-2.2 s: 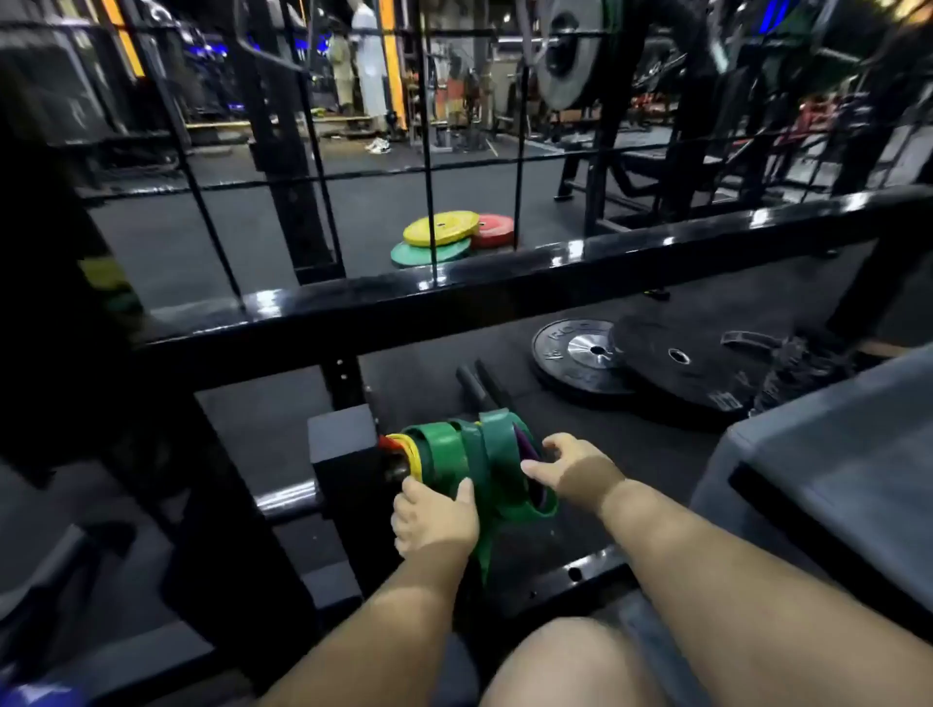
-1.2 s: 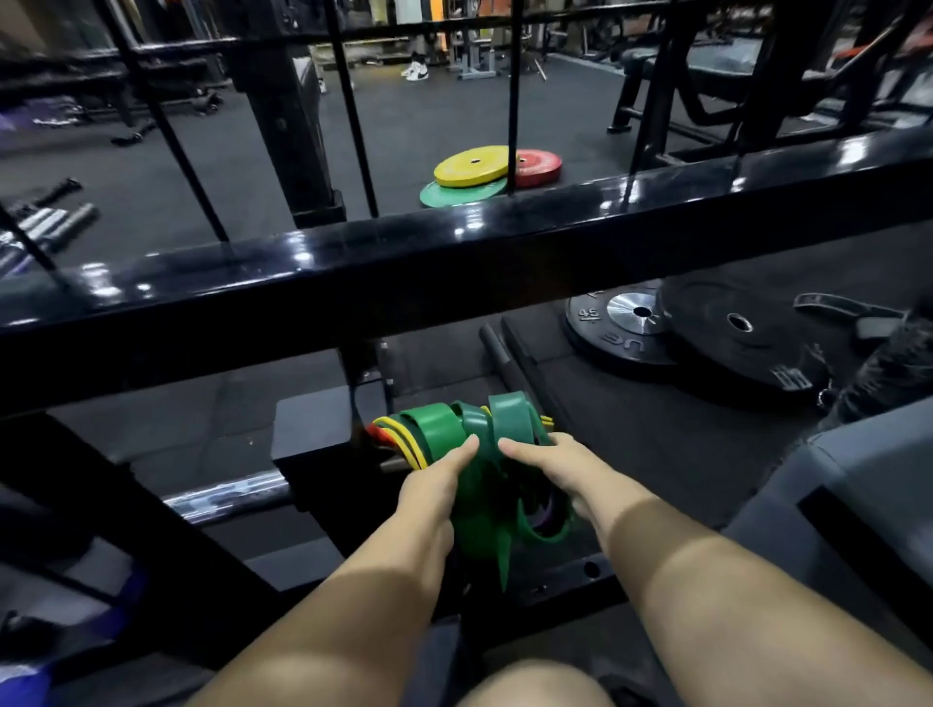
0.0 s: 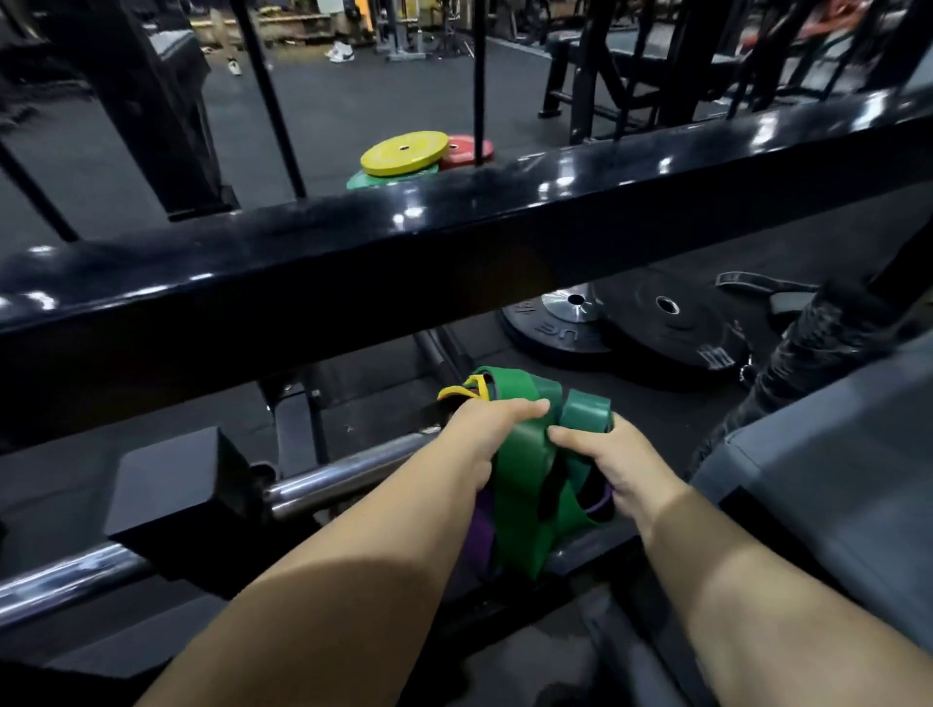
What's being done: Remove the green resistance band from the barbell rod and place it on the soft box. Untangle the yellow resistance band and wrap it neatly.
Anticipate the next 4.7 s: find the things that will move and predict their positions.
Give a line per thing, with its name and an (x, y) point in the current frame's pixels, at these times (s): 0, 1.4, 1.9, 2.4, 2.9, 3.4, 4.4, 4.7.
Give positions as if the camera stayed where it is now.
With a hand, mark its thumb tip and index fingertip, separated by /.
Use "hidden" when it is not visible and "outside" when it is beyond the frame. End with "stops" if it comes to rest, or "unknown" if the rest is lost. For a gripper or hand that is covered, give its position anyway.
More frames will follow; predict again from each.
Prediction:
left hand: (558, 407)/(538, 414) outside/(834, 376) unknown
right hand: (547, 436)/(547, 410) outside unknown

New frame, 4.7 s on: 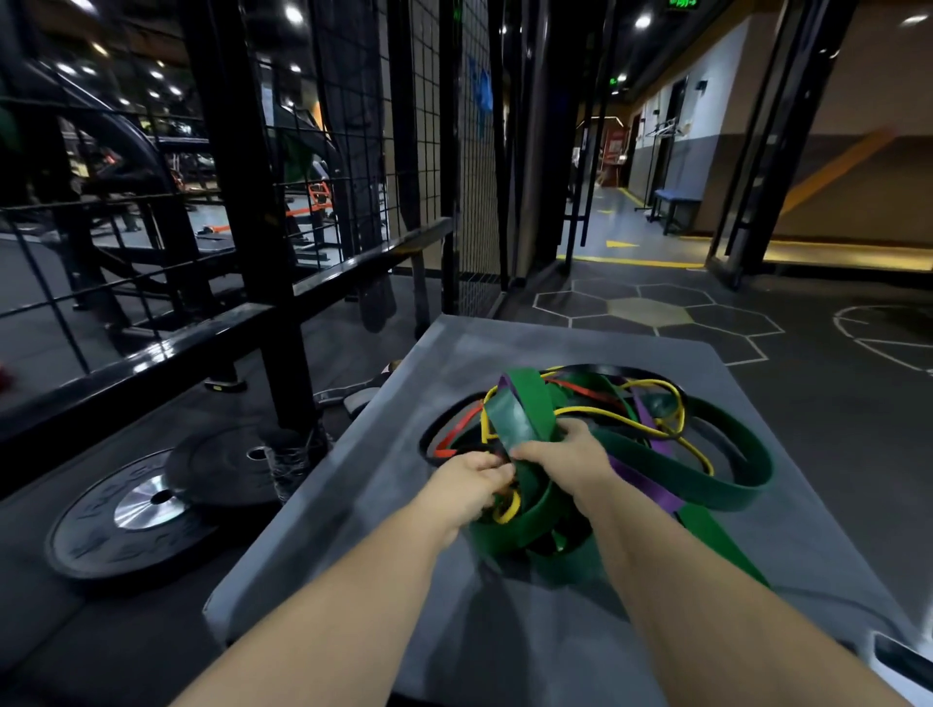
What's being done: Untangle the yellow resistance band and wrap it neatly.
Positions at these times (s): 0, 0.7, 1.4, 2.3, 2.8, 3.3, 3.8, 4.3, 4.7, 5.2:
bundle of green and multicolored resistance bands: (569, 464) (596, 491) (590, 493) (579, 544) (671, 468) stops
thin yellow resistance band: (506, 506) (495, 499) (502, 491) (491, 442) (497, 336) (566, 269) (596, 278) (562, 243) (578, 214) (612, 213)
black resistance band: (437, 427) (437, 427) (437, 427) (534, 423) (578, 416) stops
left hand: (512, 466)/(513, 463) (485, 407)/(487, 422) (490, 446)/(506, 468) (496, 325)/(518, 338) (539, 166)/(560, 173) (559, 225)/(573, 246) (546, 334)/(541, 371) (555, 142)/(559, 156) (580, 112)/(581, 122) (569, 234)/(596, 249)
right hand: (508, 450)/(542, 435) (596, 420)/(604, 395) (534, 429)/(520, 435) (532, 359)/(535, 381) (497, 272)/(496, 286) (593, 116)/(568, 146) (676, 82)/(663, 100) (576, 138)/(542, 207) (543, 154)/(533, 202) (616, 147)/(614, 173)

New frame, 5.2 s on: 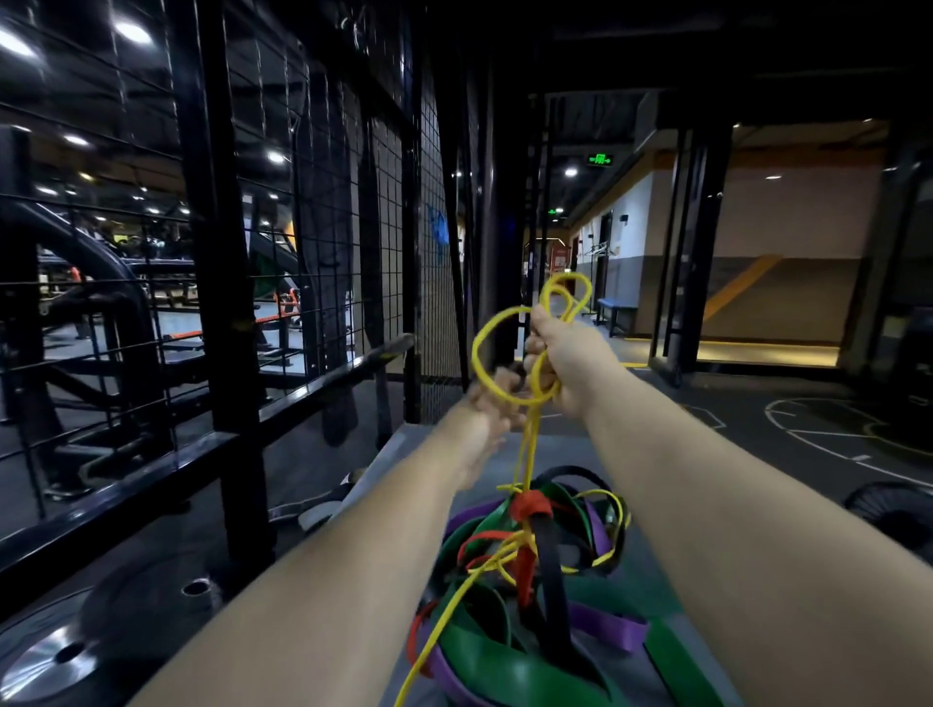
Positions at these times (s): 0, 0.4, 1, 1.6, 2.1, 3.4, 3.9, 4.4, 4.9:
thin yellow resistance band: (536, 357) (570, 288) (535, 307) (529, 343) (582, 267) (570, 320) (617, 294) (542, 357) (551, 374)
left hand: (504, 373)/(528, 384) (580, 429)/(580, 434) (486, 237)/(493, 248) (504, 293)/(478, 289) (548, 388)/(572, 440) (512, 363)/(505, 353) (506, 365)/(507, 392) (517, 304)/(521, 322) (529, 331)/(531, 334)
right hand: (534, 309)/(534, 330) (576, 233)/(565, 256) (549, 278)/(558, 302) (509, 347)/(516, 368) (544, 246)/(552, 266) (536, 305)/(537, 317) (574, 280)/(580, 298) (499, 360)/(507, 372) (506, 377)/(508, 377)

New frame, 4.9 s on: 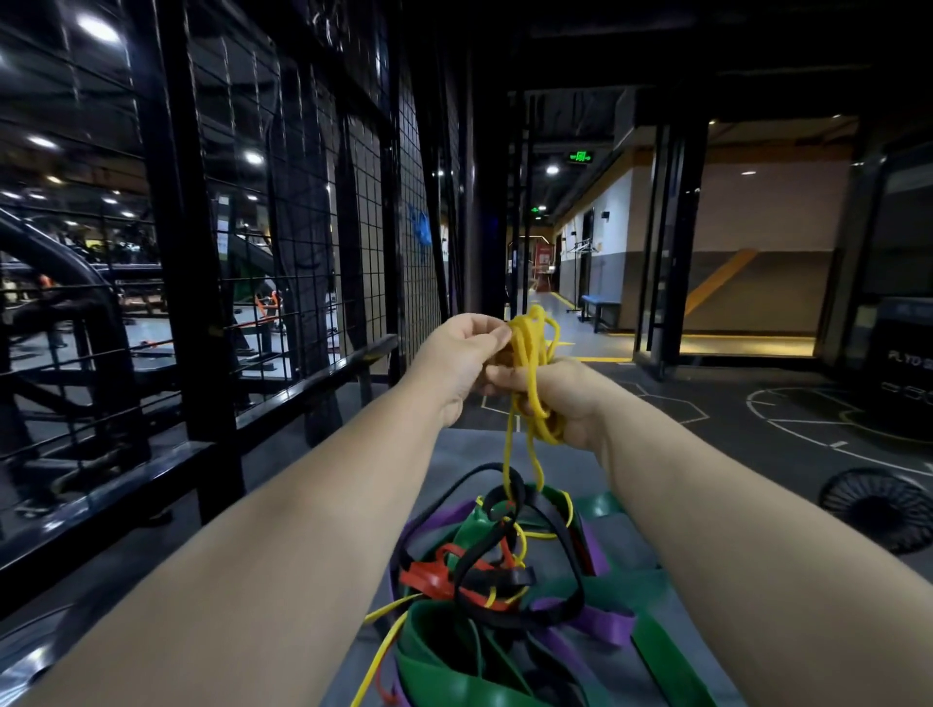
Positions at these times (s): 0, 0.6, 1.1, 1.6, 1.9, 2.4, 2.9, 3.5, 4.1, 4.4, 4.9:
thin yellow resistance band: (532, 372) (579, 305) (607, 319) (587, 424) (573, 478) (568, 481) (564, 454) (559, 455) (586, 475) (572, 472) (563, 505)
black resistance band: (510, 542) (553, 531) (560, 535) (505, 514) (509, 514) (503, 495) (535, 535) (539, 537) (490, 476) (491, 483) (465, 468)
left hand: (508, 329)/(511, 333) (538, 424)/(542, 424) (552, 446)/(539, 444) (503, 442)/(512, 444) (522, 437)/(527, 429) (503, 430)/(505, 410) (527, 455)/(512, 438) (532, 482)/(505, 472) (494, 390)/(487, 408) (494, 409)/(485, 419) (446, 381)/(450, 402)
right hand: (487, 376)/(488, 376) (549, 281)/(547, 302) (583, 293)/(575, 317) (557, 439)/(571, 446) (535, 476)/(546, 490) (517, 497)/(537, 510) (528, 481)/(558, 485) (527, 493)/(558, 485) (549, 472)/(572, 490) (540, 477)/(544, 485) (530, 537)/(542, 534)

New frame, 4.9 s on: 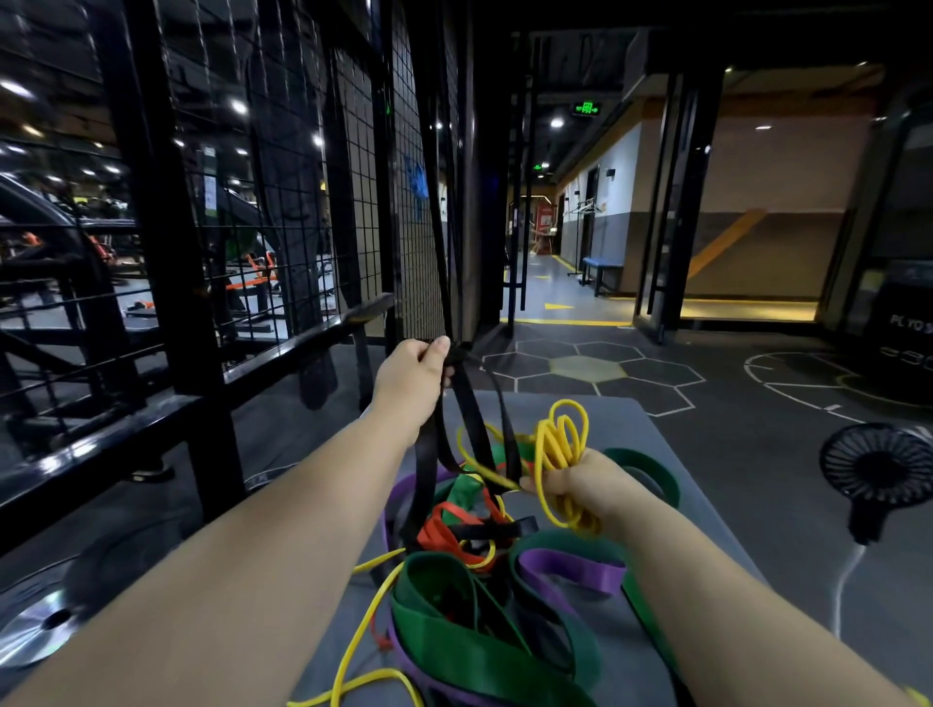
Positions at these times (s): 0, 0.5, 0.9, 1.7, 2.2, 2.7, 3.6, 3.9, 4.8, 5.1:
thin yellow resistance band: (558, 459) (594, 438) (533, 468) outside outside outside outside outside outside outside
black resistance band: (459, 423) (418, 471) (410, 497) (394, 551) stops
left hand: (440, 333)/(444, 356) (460, 416)/(429, 433) (510, 392)/(519, 455) outside outside (459, 675)/outside outside outside outside outside
right hand: (524, 491)/(537, 488) (555, 453)/(577, 457) (502, 496)/(512, 489) outside outside outside (711, 648)/outside (841, 601)/(830, 635) outside outside

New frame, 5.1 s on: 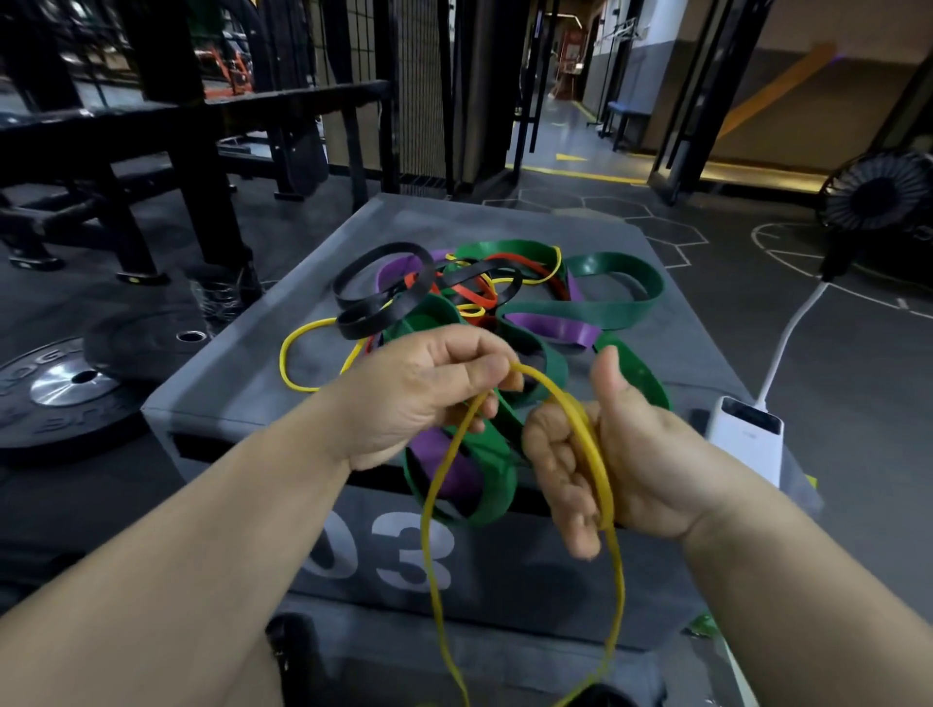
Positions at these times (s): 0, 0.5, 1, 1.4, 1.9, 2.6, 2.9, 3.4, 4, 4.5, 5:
thin yellow resistance band: (561, 423) (576, 480) (569, 486) (557, 462) (619, 421) (661, 447) (605, 461) (614, 433) (568, 488) (571, 481) (588, 459)
left hand: (515, 367)/(520, 372) (543, 384)/(565, 385) (558, 391)/(561, 407) (527, 365)/(529, 379) (558, 416)/(556, 441) (561, 452)/(574, 463) (573, 438)/(572, 432) (537, 430)/(543, 437) (556, 398)/(577, 391) (570, 422)/(576, 423) (560, 419)/(558, 428)
right hand: (595, 351)/(543, 476) (546, 382)/(552, 442) (583, 336)/(590, 396) (573, 372)/(570, 448) (673, 295)/(691, 342) (691, 312)/(703, 320) (567, 378)/(565, 401) (635, 328)/(623, 374) (571, 414)/(559, 457) (594, 372)/(598, 439) (598, 352)/(598, 403)

